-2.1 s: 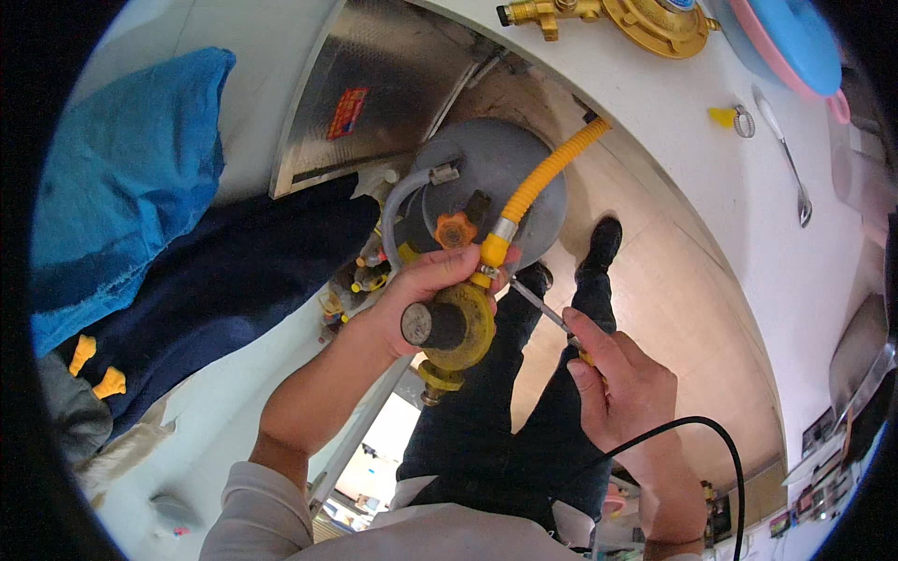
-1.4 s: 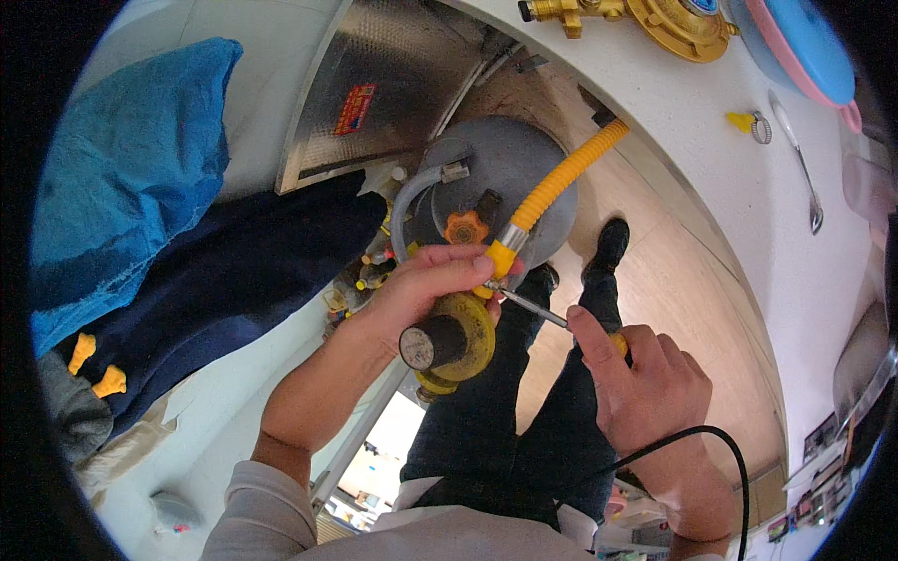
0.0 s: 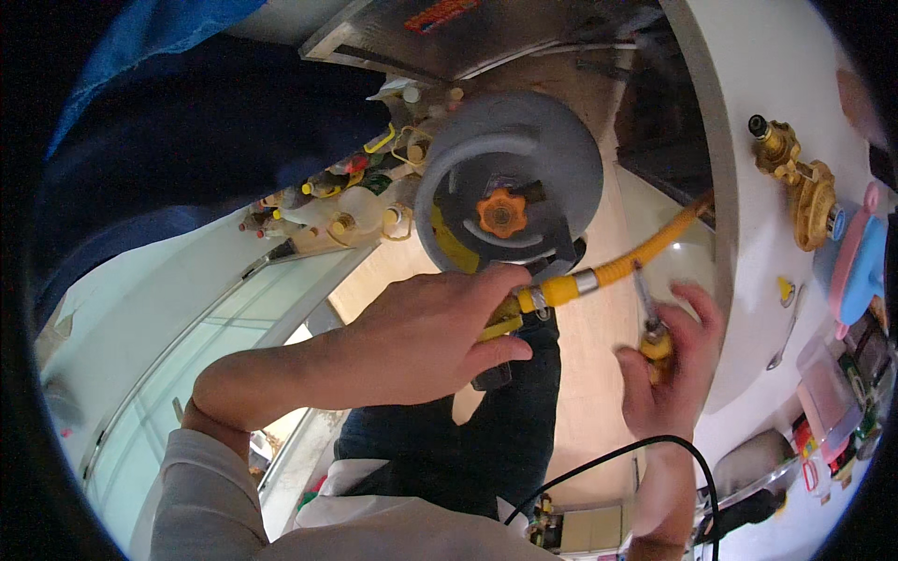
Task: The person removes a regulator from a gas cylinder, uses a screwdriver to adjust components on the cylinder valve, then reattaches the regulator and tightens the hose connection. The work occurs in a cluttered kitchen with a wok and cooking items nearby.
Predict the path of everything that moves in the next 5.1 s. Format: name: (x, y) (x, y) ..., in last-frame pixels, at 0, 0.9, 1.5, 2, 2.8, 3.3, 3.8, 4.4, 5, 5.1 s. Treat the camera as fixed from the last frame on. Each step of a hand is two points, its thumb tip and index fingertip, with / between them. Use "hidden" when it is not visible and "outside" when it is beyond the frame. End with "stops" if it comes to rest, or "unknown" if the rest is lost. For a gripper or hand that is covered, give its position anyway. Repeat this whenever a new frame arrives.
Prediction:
worn yellow gas regulator: (497, 337) (510, 350) (457, 350) (452, 396) hidden hidden hidden (485, 422) (468, 380) (467, 383)
yellow-handled screwdriver: (654, 334) (769, 397) hidden hidden hidden hidden hidden hidden hidden hidden
yellow corrugated gas hose: (624, 265) (656, 285) (683, 260) (675, 278) (684, 286) (676, 301) (669, 283) (682, 284) stops
left hand: (515, 365)/(508, 282) (517, 391)/(546, 312) (478, 333)/(483, 321) (489, 351)/(488, 344) (515, 367)/(495, 362) (511, 393)/(498, 394) (517, 374)/(510, 366) (513, 336)/(493, 407) (500, 281)/(505, 367) (503, 289)/(503, 369)
right hand: (630, 342)/(666, 313) (707, 416)/(730, 390) (564, 356)/(578, 318) (555, 387)/(584, 350) (542, 405)/(576, 358) (543, 439)/(582, 394) (545, 426)/(584, 379) (554, 433)/(602, 389) (558, 387)/(556, 336) (561, 391)/(559, 344)

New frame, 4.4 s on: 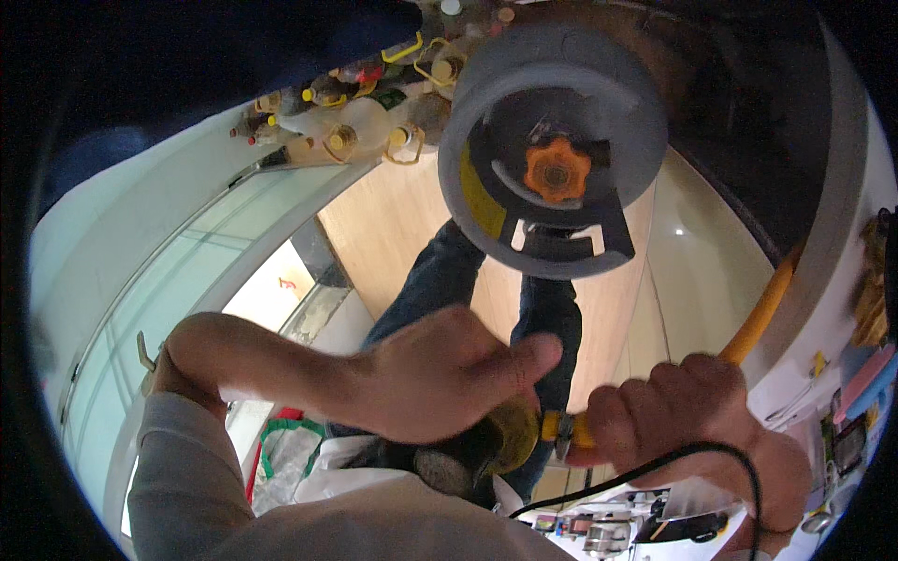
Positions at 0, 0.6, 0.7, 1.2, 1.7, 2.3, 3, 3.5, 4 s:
worn yellow gas regulator: (491, 440) (475, 377) (472, 379) (505, 420) (473, 384) (479, 302) (487, 338) (491, 337) (476, 339)
yellow-handled screwdriver: hidden hidden hidden hidden (761, 492) (739, 423) (627, 445) (629, 453) (617, 442)
yellow corrugated gas hose: (748, 334) (754, 329) (754, 332) (744, 322) (737, 320) (682, 224) (714, 229) (708, 244) (695, 259)
left hand: (551, 346)/(499, 414) (550, 267)/(518, 360) (549, 278)/(515, 362) (570, 315)/(518, 390) (545, 371)/(552, 348) (578, 252)/(561, 257) (599, 260)/(580, 282) (602, 277)/(580, 289) (593, 299)/(564, 292)
right hand: (562, 455)/(628, 421) (580, 405)/(601, 354) (580, 408)/(599, 362) (593, 417)/(594, 379) (596, 367)/(611, 328) (710, 438)/(722, 439) (587, 432)/(623, 425) (592, 440)/(621, 440) (585, 435)/(591, 419)

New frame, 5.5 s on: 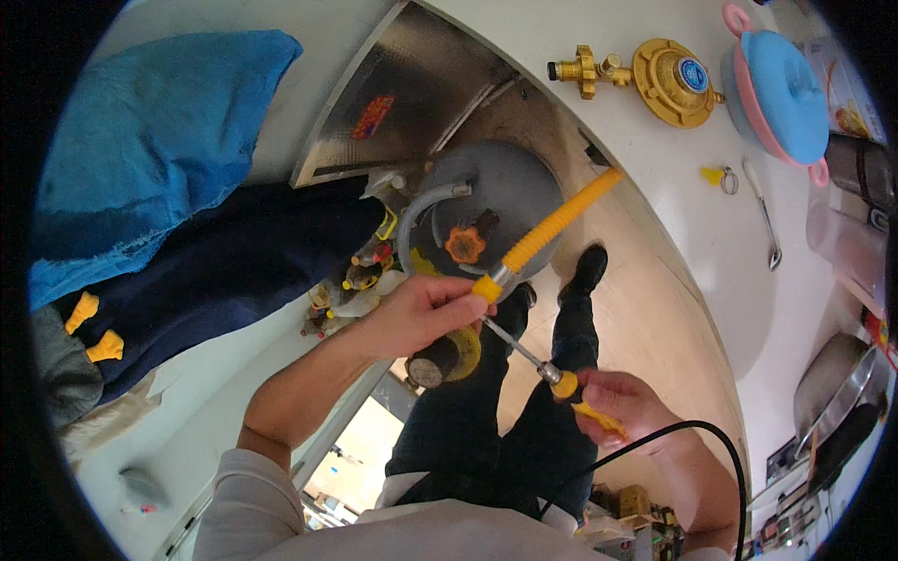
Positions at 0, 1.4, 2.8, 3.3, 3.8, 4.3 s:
worn yellow gas regulator: (448, 353) (448, 364) (445, 364) (442, 372) (435, 381) (446, 370)
yellow-handled screwdriver: (564, 384) (566, 379) (570, 367) (553, 399) (554, 402) (564, 382)
left hand: (484, 300)/(495, 307) (482, 310)/(493, 318) (475, 311)/(485, 318) (474, 323)/(481, 325) (468, 329)/(478, 329) (473, 318)/(481, 322)
right hand: (582, 381)/(579, 366) (576, 402)/(582, 369) (573, 392)/(588, 362) (565, 409)/(557, 406) (568, 409)/(558, 418) (566, 400)/(582, 376)

